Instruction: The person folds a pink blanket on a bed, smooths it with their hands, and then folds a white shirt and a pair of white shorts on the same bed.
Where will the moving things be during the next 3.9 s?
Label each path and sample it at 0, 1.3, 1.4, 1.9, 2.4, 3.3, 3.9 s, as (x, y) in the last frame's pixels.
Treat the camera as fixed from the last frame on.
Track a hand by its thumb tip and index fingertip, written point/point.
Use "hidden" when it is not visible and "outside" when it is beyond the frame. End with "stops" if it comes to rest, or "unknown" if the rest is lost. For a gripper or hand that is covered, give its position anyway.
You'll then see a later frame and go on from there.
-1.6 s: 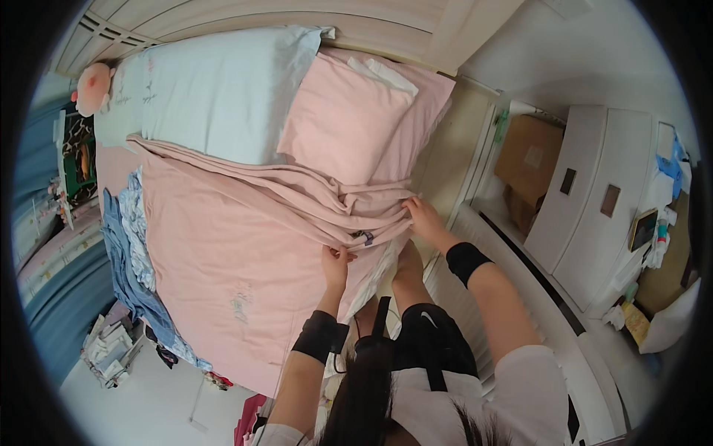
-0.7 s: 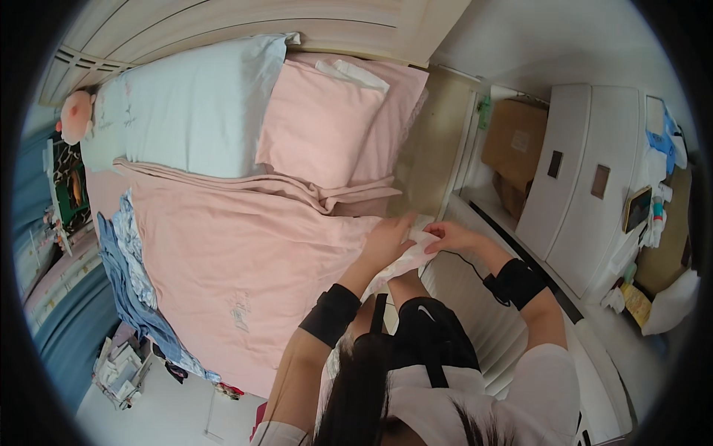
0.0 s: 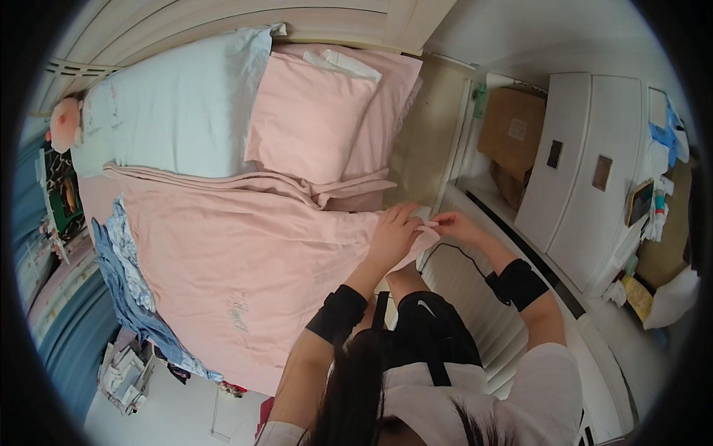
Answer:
pink blanket with white trim: (243, 254) (235, 267) (220, 276) (210, 346) (210, 340) (237, 328) (252, 294)
left hand: (419, 228)/(419, 221) (388, 290)/(392, 280) (379, 308)/(384, 298) (371, 314)/(373, 304) (373, 304)/(363, 291) (337, 270)/(293, 258) (336, 349)/(332, 354)
right hand: (433, 230)/(427, 225) (400, 215)/(397, 205) (407, 233)/(404, 223) (389, 284)/(379, 262) (385, 282)/(374, 263) (342, 255)/(344, 245) (138, 173)/(138, 177)

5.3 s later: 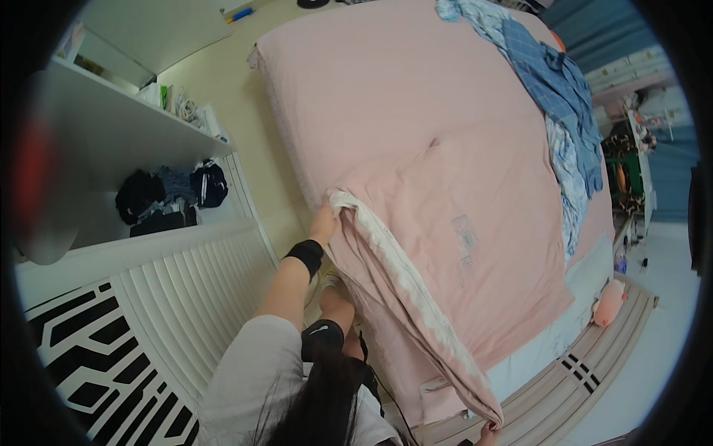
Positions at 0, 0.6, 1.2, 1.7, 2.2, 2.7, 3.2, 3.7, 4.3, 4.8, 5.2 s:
pink blanket with white trim: (451, 262) (441, 275) (449, 280) (548, 333) (563, 400) (453, 294) (471, 302) (497, 322) (504, 316) (484, 300) (466, 268)
left hand: (334, 208)/(330, 199) (252, 167)/(263, 159) (266, 178)/(273, 181) (520, 41)/(520, 47) outside (260, 160)/(262, 164) (287, 195)/(288, 189) (447, 376)/(472, 352) (431, 369)/(450, 360) (164, 351)/(142, 308) (176, 144)/(169, 116)
right hand: (490, 422)/(495, 418) outside (387, 425)/(383, 427) (557, 435)/(552, 437) outside (409, 443)/(407, 441) (440, 418)/(440, 412) (468, 359)/(462, 353) (458, 352)/(467, 338) (462, 310)/(468, 300) (414, 311)/(415, 301)

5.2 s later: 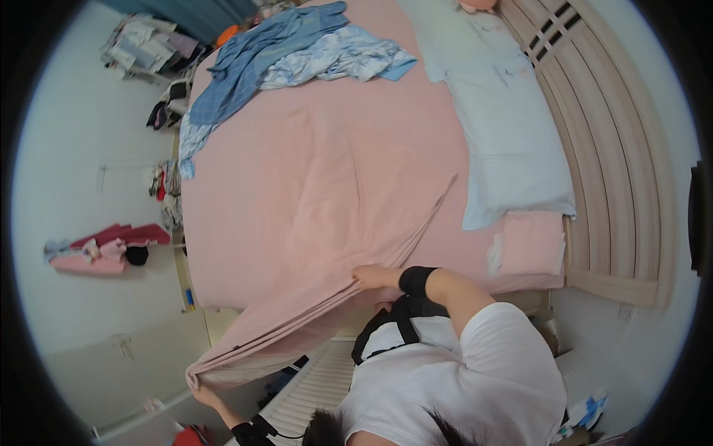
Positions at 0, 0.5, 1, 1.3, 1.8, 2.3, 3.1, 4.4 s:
pink blanket with white trim: (334, 229) (342, 208) (342, 200) (340, 206) (339, 211) (291, 234) (104, 359) (129, 351)
left hand: (193, 375)/(189, 372) (207, 351)/(206, 354) (216, 357)/(216, 362) (220, 373)/(219, 378) (241, 370)/(238, 372) (208, 359)/(206, 359) (75, 372)/(73, 368) (38, 304)/(38, 298)
right hand: (360, 284)/(356, 277) (446, 187)/(451, 179) (448, 178)/(453, 177) (450, 179)/(455, 176) (430, 187)/(438, 183) (377, 102)/(380, 106) unknown

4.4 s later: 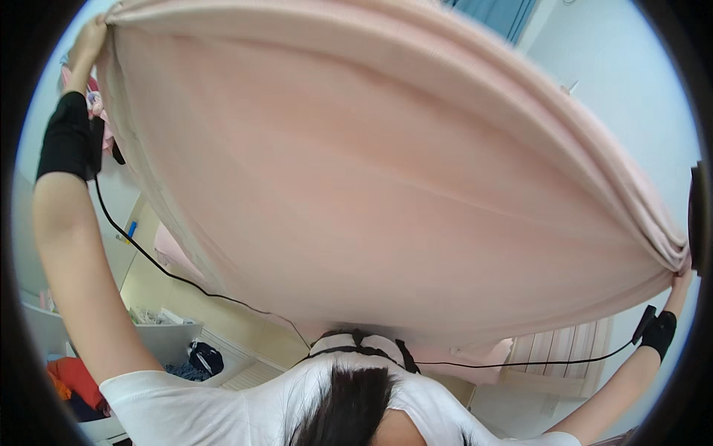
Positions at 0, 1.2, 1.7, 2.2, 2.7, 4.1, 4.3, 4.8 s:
pink blanket with white trim: (373, 178) (424, 261) (411, 283) (423, 300) (414, 302) (410, 307) (407, 316) (434, 317)
left hand: (108, 23)/(107, 24) (225, 201)/(224, 200) (250, 250)/(251, 241) (254, 222)/(255, 218) (252, 246)/(250, 237) (333, 305)/(336, 293) (398, 347)/(411, 335) (406, 354)/(415, 347)
right hand: (687, 252)/(681, 247) (542, 325)/(539, 332) (521, 332)/(521, 337) (513, 336)/(514, 339) (507, 349)/(508, 352) (494, 376)/(494, 379) (493, 375)/(492, 379) (483, 370)/(483, 373)

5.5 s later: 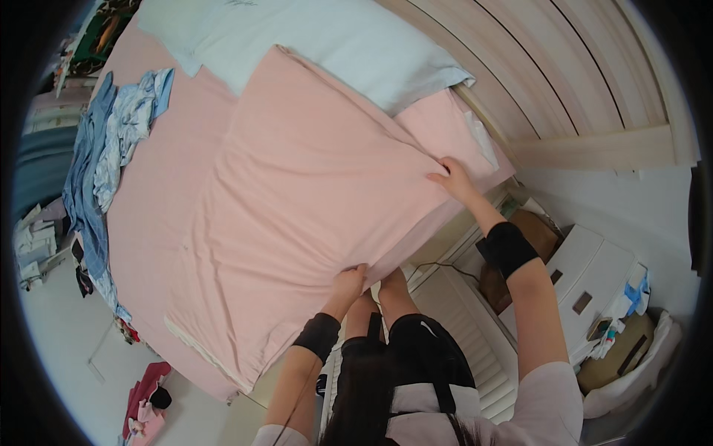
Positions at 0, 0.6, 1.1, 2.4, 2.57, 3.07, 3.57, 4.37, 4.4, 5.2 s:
pink blanket with white trim: (306, 206) (319, 192) (322, 175) (316, 161) (311, 163) (307, 161) (308, 151) (310, 159) (310, 159) (314, 177)
left hand: (365, 278)/(366, 267) (298, 62)/(270, 56) (276, 69)/(269, 74) (247, 83)/(260, 72) (244, 87)/(257, 78) (238, 92)/(247, 89) (231, 49)/(238, 50) (235, 60)/(243, 54) (236, 60)/(243, 54) (256, 71)/(266, 54)
right hand: (429, 177)/(436, 166) (429, 188)/(437, 177) (430, 197)/(433, 181) (427, 194)/(435, 189) (427, 189)/(433, 183) (427, 190)/(430, 184) (416, 175)/(422, 172) (404, 134)/(406, 145) (403, 132)/(404, 143) (476, 166)/(469, 166)

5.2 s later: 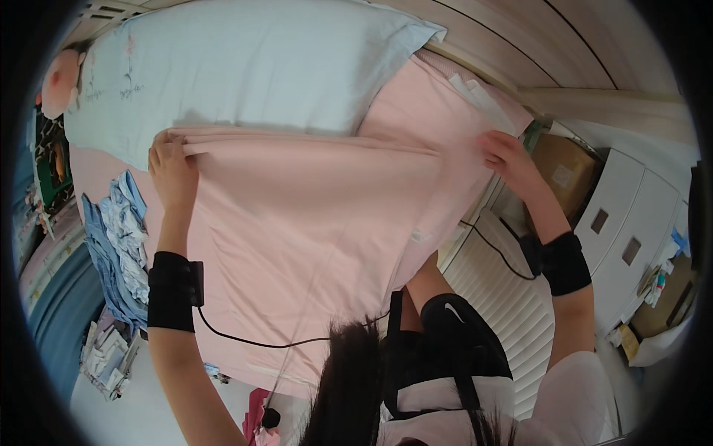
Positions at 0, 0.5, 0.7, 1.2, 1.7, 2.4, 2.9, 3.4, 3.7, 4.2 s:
pink blanket with white trim: (306, 229) (310, 247) (307, 246) (298, 273) (296, 314) (303, 325) (303, 310) (309, 311) (302, 321) (300, 325)
left hand: (184, 156)/(181, 133) (300, 234)/(288, 212) (316, 288)/(304, 272) (328, 365)/(320, 358) (342, 378)/(331, 377) (335, 375)/(330, 379) (326, 368)/(319, 373) (317, 367)/(311, 368) (300, 362)/(291, 366) (257, 348)/(258, 353)
right hand: (486, 140)/(477, 140) (463, 163)/(465, 149) (421, 155)/(431, 144) (431, 132)/(443, 124) (412, 214)/(415, 199) (358, 336)/(362, 328) (354, 328)/(365, 324) (375, 324)/(376, 323) (381, 326)/(382, 320) (368, 331)/(378, 329)

